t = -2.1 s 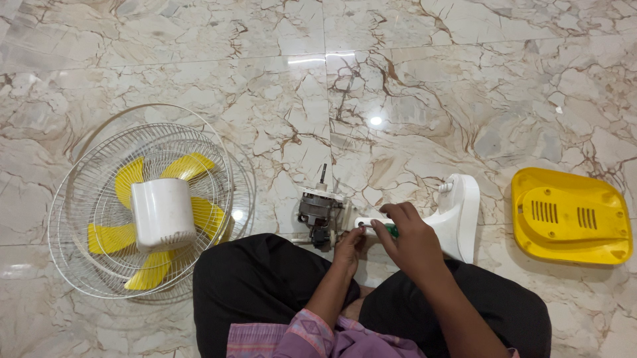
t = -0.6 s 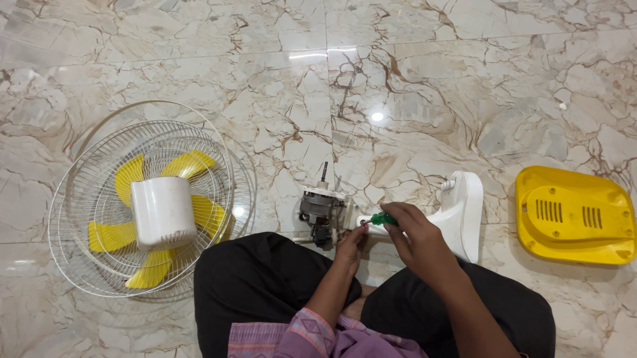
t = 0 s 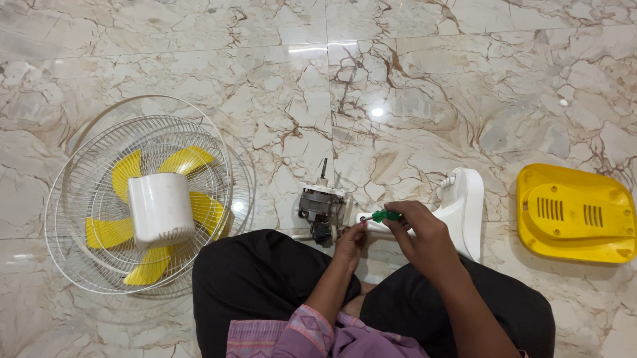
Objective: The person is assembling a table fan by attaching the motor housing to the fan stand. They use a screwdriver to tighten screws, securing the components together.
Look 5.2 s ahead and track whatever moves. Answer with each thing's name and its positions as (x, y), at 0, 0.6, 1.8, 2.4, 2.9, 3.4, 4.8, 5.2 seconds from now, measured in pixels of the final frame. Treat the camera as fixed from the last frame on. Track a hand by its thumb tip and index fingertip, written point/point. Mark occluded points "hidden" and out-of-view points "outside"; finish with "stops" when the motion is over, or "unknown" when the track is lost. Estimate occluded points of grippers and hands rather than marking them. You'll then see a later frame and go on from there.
right hand: (387, 222)/(389, 206) (385, 217)/(394, 204) (393, 227)/(383, 212) (386, 204)/(406, 213) (385, 226)/(388, 208) (382, 222)/(399, 217) (385, 217)/(400, 208) (377, 208)/(396, 211)

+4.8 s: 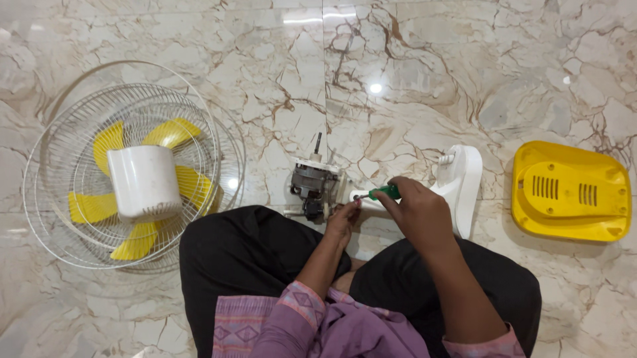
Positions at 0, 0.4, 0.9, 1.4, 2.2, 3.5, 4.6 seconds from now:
left hand: (357, 201)/(346, 205) (357, 202)/(347, 205) (359, 206)/(356, 197) stops
right hand: (378, 195)/(394, 186) (370, 186)/(389, 190) (377, 199)/(388, 189) (382, 197)/(382, 178) (369, 191)/(373, 178) (384, 198)/(377, 182) (370, 206)/(363, 186)

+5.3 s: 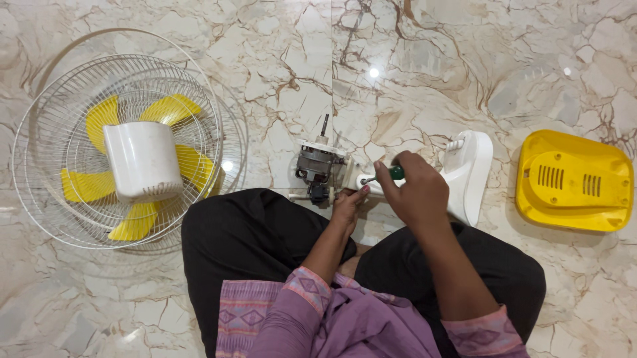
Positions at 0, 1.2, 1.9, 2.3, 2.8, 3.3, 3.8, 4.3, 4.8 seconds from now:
green-handled screwdriver: (386, 175) (379, 177) (376, 177) (371, 184) (373, 182) (386, 179) (377, 183) (379, 187) (377, 182)
right hand: (376, 164)/(397, 167) (384, 183)/(383, 164) (369, 174)/(393, 174) (391, 191)/(392, 184) (389, 185)/(391, 183) (396, 181)/(404, 164) (391, 191)/(396, 187) (390, 203)/(390, 184) (380, 185)/(391, 193)

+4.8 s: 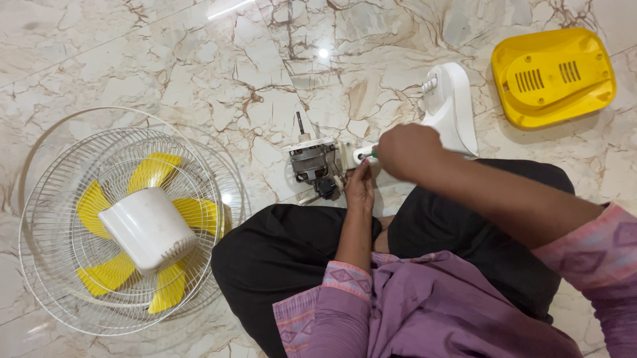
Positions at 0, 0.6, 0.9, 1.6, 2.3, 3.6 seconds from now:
right hand: (380, 153)/(393, 155) (385, 171)/(386, 166) (383, 148)/(394, 150) (393, 161)/(396, 158) (377, 166)/(380, 157) (391, 155)/(397, 140)

